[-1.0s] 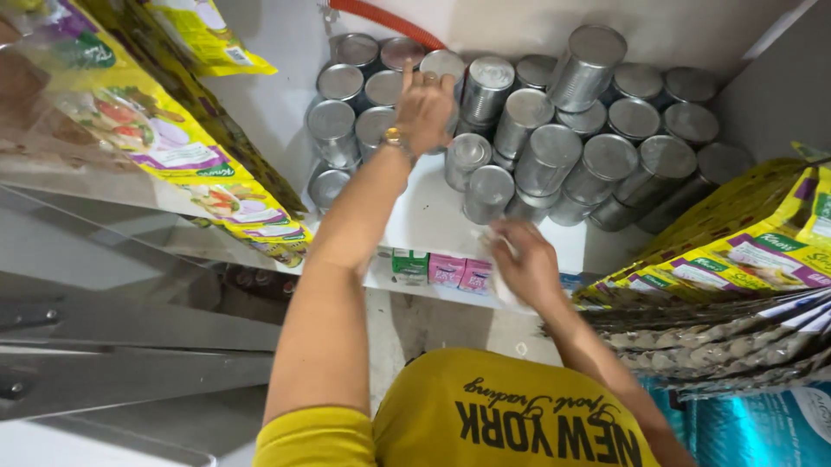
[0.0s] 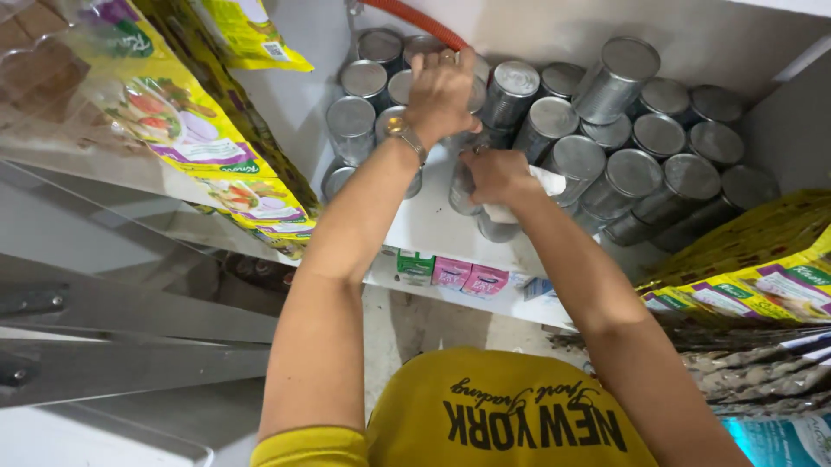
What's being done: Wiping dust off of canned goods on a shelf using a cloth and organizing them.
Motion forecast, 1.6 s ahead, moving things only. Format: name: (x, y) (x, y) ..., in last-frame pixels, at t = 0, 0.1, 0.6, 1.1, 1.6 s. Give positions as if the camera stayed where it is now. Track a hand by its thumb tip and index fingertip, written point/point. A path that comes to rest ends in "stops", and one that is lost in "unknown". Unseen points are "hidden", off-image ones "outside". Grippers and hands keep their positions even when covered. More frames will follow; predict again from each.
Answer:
white cloth: (541, 183) (543, 185) (529, 256) (566, 317) (533, 333)
silver tin can: (466, 185) (464, 192) (472, 203) stops
left hand: (476, 126)/(468, 60) (478, 126)/(467, 65) (462, 146)/(463, 110) (481, 134)/(476, 129) (365, 188)/(343, 167)
right hand: (475, 204)/(467, 162) (476, 211)/(470, 173) (495, 226)/(512, 178) (534, 279)/(558, 235) (516, 319)/(526, 280)

